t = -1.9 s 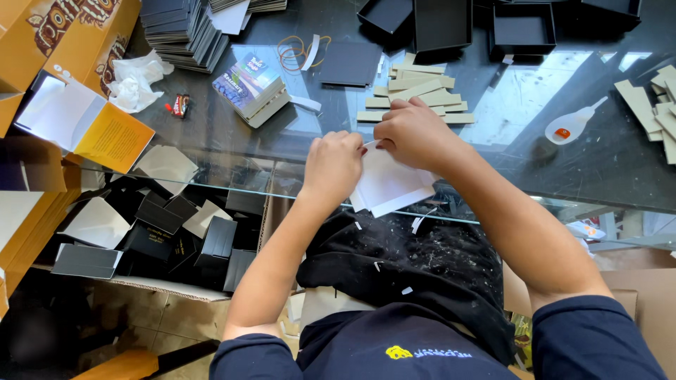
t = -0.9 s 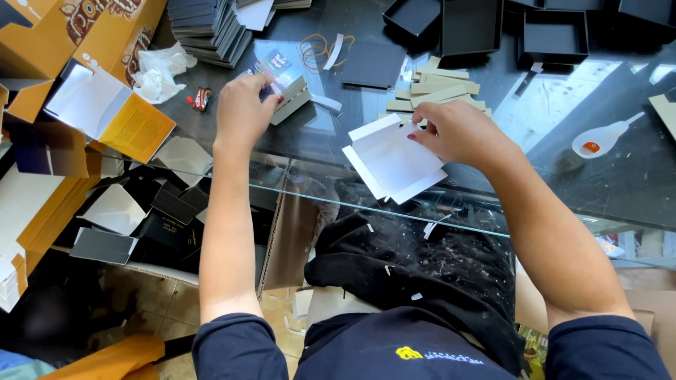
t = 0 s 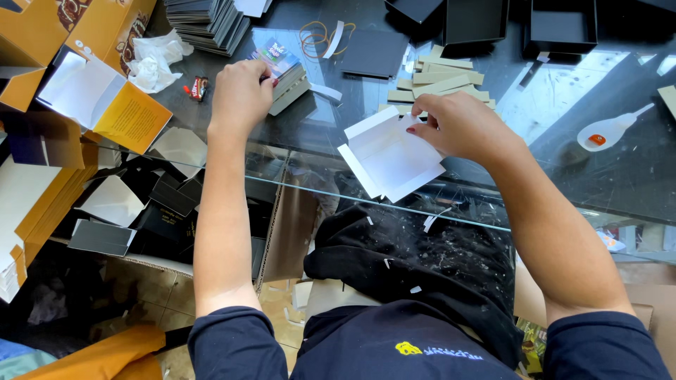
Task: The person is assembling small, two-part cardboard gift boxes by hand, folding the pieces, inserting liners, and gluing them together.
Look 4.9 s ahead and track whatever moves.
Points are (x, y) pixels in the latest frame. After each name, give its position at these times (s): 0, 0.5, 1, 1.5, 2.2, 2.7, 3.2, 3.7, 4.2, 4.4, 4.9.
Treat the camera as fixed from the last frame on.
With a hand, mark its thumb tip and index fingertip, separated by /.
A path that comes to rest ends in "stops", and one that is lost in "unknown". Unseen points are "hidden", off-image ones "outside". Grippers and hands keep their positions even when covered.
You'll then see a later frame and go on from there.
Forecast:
black and white folding box tray: (392, 155) (383, 168) (398, 159) (398, 159) (398, 159) (398, 159) (393, 140) (386, 136) (395, 140) (398, 138) (409, 142)
square cardboard liner with printed back: (275, 61) (270, 64) (398, 99) (353, 75) (386, 93) (409, 99) (407, 127) (389, 144) (402, 153) stops
left hand: (268, 80)/(268, 85) (245, 77)/(255, 59) (359, 102)/(374, 101) (336, 96)/(336, 103) (344, 110)/(361, 97) (347, 134)/(352, 98) (351, 135)/(349, 115) (353, 138)/(350, 122) (353, 137)/(351, 119) (348, 128)/(341, 110) (356, 145)/(351, 129)
right hand: (415, 127)/(415, 120) (410, 134)/(423, 118) (421, 89)/(417, 78) (405, 87)/(407, 67) (423, 83)/(414, 76) (440, 86)/(441, 79) (436, 120)/(430, 109) (416, 130)/(417, 126) (456, 101)/(457, 95) (465, 112)/(471, 111) outside

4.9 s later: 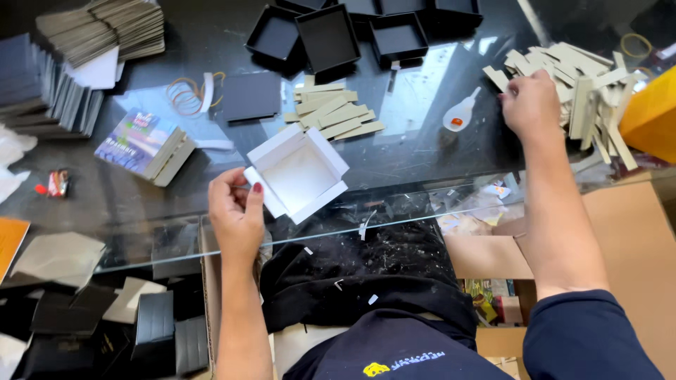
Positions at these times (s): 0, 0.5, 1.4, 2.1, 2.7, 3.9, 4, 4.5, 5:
black and white folding box tray: (297, 173) (280, 184) (287, 178) (307, 169) (318, 179) (308, 193) (309, 192) (309, 191) (296, 200)
beige cardboard strip: hidden (549, 45) (305, 204) hidden hidden hidden hidden hidden hidden
beige cardboard strip: hidden hidden hidden hidden (546, 80) (296, 156) (296, 155) (307, 161) (314, 181)
left hand: (254, 186)/(244, 172) (307, 229)/(277, 181) (285, 222)/(296, 207) (285, 225)/(298, 211) (295, 229)/(303, 223) (293, 223)/(303, 216) (293, 227)/(302, 218) (333, 233)/(305, 219) (314, 246)/(281, 224)
right hand: (502, 95)/(507, 95) (539, 37)/(548, 36) (320, 194)/(320, 199) (477, 142)/(472, 129) (543, 97)/(543, 93) (315, 162)/(299, 144) (314, 157)/(299, 144) (318, 164)/(302, 127) (351, 132)/(343, 122)

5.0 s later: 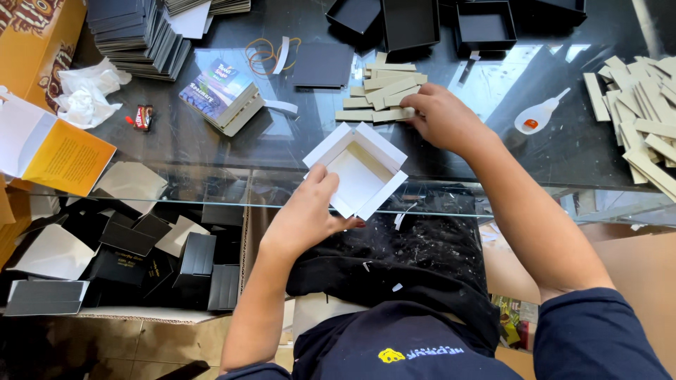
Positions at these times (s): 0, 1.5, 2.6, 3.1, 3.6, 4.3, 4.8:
black and white folding box tray: (356, 171) (358, 179) (357, 178) (360, 173) (373, 158) stops
beige cardboard strip: (392, 115) (337, 202) (351, 209) hidden hidden hidden hidden
left hand: (359, 222)/(332, 194) (353, 229)/(331, 199) (348, 224)/(354, 211) (351, 219)/(357, 208) (351, 199)/(330, 149) (346, 198)/(344, 167) (345, 196)/(343, 172)
right hand: (414, 119)/(408, 108) (377, 190)/(376, 192) (386, 202)/(387, 203) (389, 207)/(397, 203) (359, 213)/(362, 172) (357, 233)/(357, 190) (359, 216)/(388, 186)

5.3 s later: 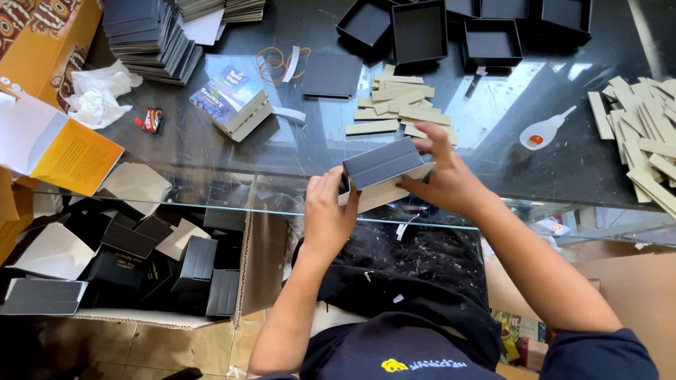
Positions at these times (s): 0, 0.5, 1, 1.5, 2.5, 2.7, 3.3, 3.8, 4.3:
black and white folding box tray: (384, 173) (383, 182) (384, 173) (341, 154) (370, 175) (367, 176) (375, 178) stops
beige cardboard strip: hidden hidden hidden (426, 131) (412, 113) (400, 119) (409, 134) (374, 193) (372, 205)
left hand: (354, 190)/(349, 175) (352, 190)/(351, 176) (358, 188)/(353, 173) (330, 154)/(302, 127) (361, 222)/(357, 204) (359, 220)/(359, 210) (368, 223)/(364, 182) (363, 224)/(358, 179) (359, 222)/(364, 203)
right hand: (401, 182)/(418, 129) (410, 181)/(404, 141) (399, 172)/(410, 135) (434, 136)/(434, 126) (403, 163)/(407, 143) (399, 189)/(398, 148) (425, 157)/(415, 122) (401, 192)/(383, 193) (390, 200)/(389, 203)

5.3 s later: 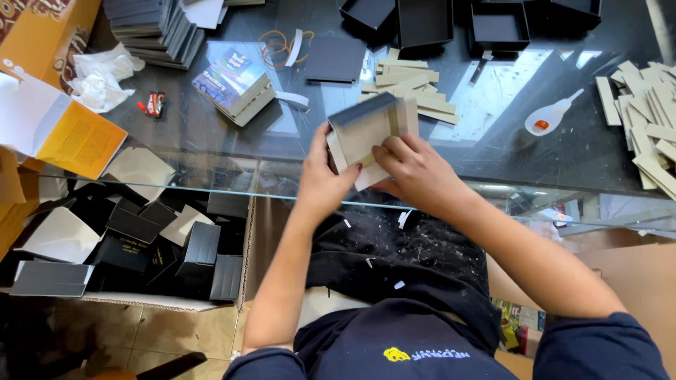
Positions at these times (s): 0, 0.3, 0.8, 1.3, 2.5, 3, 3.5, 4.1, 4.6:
black and white folding box tray: (372, 137) (385, 143) (383, 143) (387, 151) (392, 155) (394, 157) (382, 158) (375, 147) (376, 150)
left hand: (360, 167)/(333, 123) (357, 179)/(351, 139) (357, 170)/(350, 152) (354, 169)/(351, 155) (358, 187)/(358, 157) (356, 183)/(360, 167) (362, 172)/(336, 144) (360, 177)/(359, 179) (358, 179)/(363, 175)
right hand: (377, 178)/(376, 152) (364, 195)/(382, 166) (386, 193)/(392, 166) (398, 157)/(408, 111) (384, 175)/(407, 183) (364, 169)/(364, 168) (404, 193)/(399, 183) (399, 163)/(395, 166) (391, 183)/(391, 182)

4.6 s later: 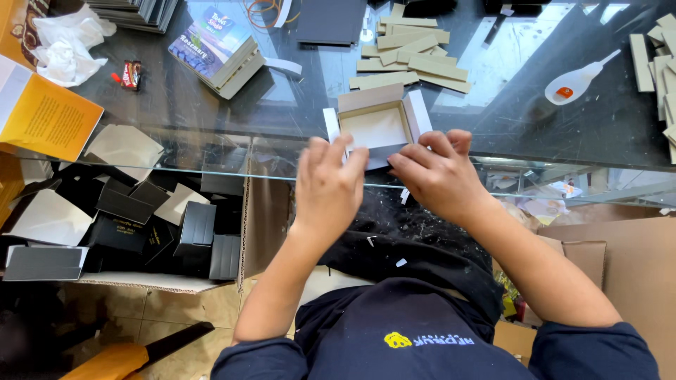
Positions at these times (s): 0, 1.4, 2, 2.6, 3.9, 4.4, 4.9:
black and white folding box tray: (376, 127) (381, 133) (385, 129) (388, 133) (392, 133) (392, 140) (394, 129)
left hand: (357, 159)/(362, 155) (367, 168)/(371, 154) (376, 173)/(374, 170) (378, 185)/(379, 179) (373, 168)/(375, 171) (378, 171)/(376, 168) (410, 158)/(401, 162)
right hand: (392, 163)/(392, 162) (407, 146)/(398, 132) (410, 168)/(406, 166) (406, 174)/(402, 173) (379, 181)/(377, 157) (410, 168)/(412, 137) (413, 170)/(415, 133)

